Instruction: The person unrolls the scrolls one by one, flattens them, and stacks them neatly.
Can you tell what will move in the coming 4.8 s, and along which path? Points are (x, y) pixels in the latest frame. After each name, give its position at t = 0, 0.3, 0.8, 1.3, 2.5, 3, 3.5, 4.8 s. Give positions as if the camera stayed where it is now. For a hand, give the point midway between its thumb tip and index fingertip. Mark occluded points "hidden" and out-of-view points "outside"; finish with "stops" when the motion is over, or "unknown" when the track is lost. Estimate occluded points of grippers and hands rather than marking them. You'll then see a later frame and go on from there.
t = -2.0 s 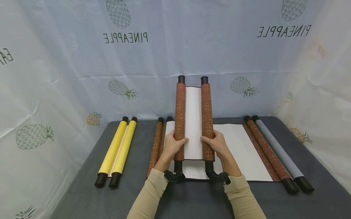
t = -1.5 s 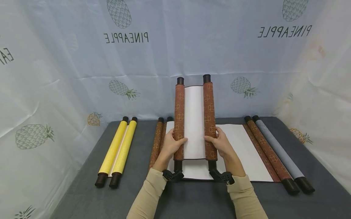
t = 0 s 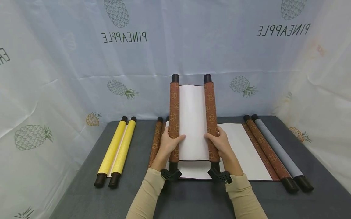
brown patterned scroll: (193, 123) (193, 122) (191, 123) (193, 124) (193, 125) (192, 125) (192, 126) (192, 130)
left hand: (176, 131) (177, 130) (172, 130) (171, 130) (167, 129) (169, 132) (164, 128) (164, 133)
right hand: (209, 131) (210, 131) (211, 130) (214, 131) (216, 131) (218, 130) (221, 130) (223, 133)

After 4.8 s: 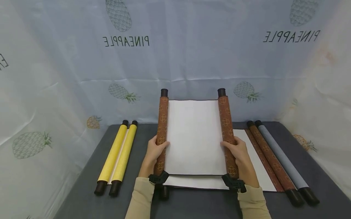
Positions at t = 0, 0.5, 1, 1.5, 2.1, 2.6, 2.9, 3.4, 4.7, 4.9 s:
brown patterned scroll: (195, 137) (194, 139) (190, 139) (191, 139) (188, 142) (193, 142) stops
left hand: (166, 139) (160, 139) (159, 139) (155, 139) (149, 140) (154, 140) (154, 138) (153, 140) (144, 136) unknown
right hand: (227, 141) (228, 141) (224, 141) (228, 143) (227, 144) (233, 142) (237, 142) (240, 141) (244, 138) (243, 139)

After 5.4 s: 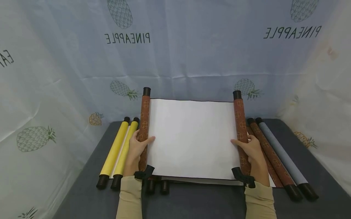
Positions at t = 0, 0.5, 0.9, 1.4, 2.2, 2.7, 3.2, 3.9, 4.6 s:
right hand: (243, 138) (248, 138) (249, 137) (254, 136) (255, 132) (257, 132) (256, 136) unknown

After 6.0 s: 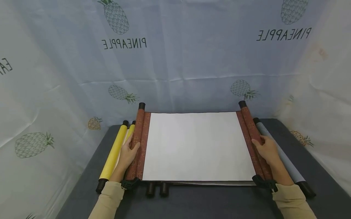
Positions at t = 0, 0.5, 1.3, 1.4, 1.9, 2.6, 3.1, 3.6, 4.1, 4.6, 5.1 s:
brown patterned scroll: (196, 145) (197, 150) (197, 152) stops
left hand: (134, 138) (137, 141) (139, 144) (139, 144) (141, 148) (142, 150) (141, 150) (128, 146) (108, 151) (99, 160) (105, 168)
right hand: (260, 139) (259, 143) (256, 146) (255, 147) (257, 149) (258, 150) (258, 150) (225, 145) (167, 162) (125, 176) (115, 181)

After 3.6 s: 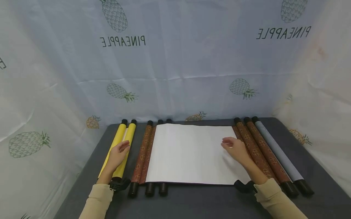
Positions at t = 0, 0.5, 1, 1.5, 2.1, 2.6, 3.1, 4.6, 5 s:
yellow scroll: (118, 151) (118, 151) (118, 151) (118, 151) (121, 150) (127, 147) (138, 139) (187, 119) (188, 122)
left hand: (127, 145) (106, 150) (98, 159) (104, 167) (107, 165) (119, 162) (135, 158) (185, 140) (186, 143)
right hand: (224, 144) (166, 161) (124, 176) (113, 181) (112, 178) (127, 171) (145, 166) (191, 141) (193, 143)

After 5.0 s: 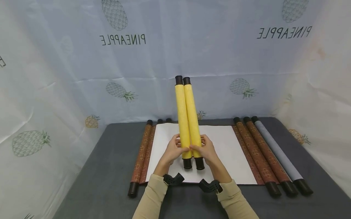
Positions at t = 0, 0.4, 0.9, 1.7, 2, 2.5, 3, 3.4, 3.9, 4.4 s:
left hand: (186, 143) (184, 142) (187, 141) (184, 140) (182, 140) (181, 141) (178, 139) stops
right hand: (193, 143) (194, 142) (195, 142) (198, 140) (200, 139) (202, 138) stops

